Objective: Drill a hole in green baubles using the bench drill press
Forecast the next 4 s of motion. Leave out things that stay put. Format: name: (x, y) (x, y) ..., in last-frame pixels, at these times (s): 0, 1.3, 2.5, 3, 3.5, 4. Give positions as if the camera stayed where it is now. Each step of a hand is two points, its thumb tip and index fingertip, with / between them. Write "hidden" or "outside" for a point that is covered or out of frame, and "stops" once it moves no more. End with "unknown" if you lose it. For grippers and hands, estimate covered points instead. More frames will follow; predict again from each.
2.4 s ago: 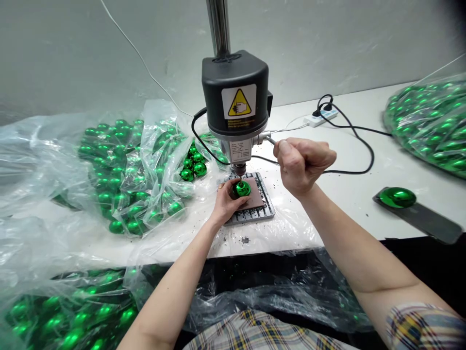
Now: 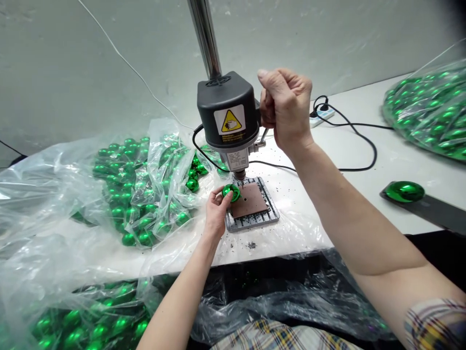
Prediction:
shiny green bauble: (231, 193) (245, 195) (245, 194) (262, 274) hidden hidden
metal drill press feed lever: (264, 135) (265, 144) (265, 145) (263, 135) stops
left hand: (232, 192)/(225, 188) (252, 200)/(241, 186) (251, 200)/(241, 187) (267, 299)/(270, 272) (204, 183)/(205, 181) (217, 187)/(216, 184)
right hand: (253, 56)/(273, 103) (270, 113)/(284, 148) (274, 140)/(287, 167) (250, 75)/(271, 105) (251, 68)/(272, 105) (251, 60)/(273, 103)

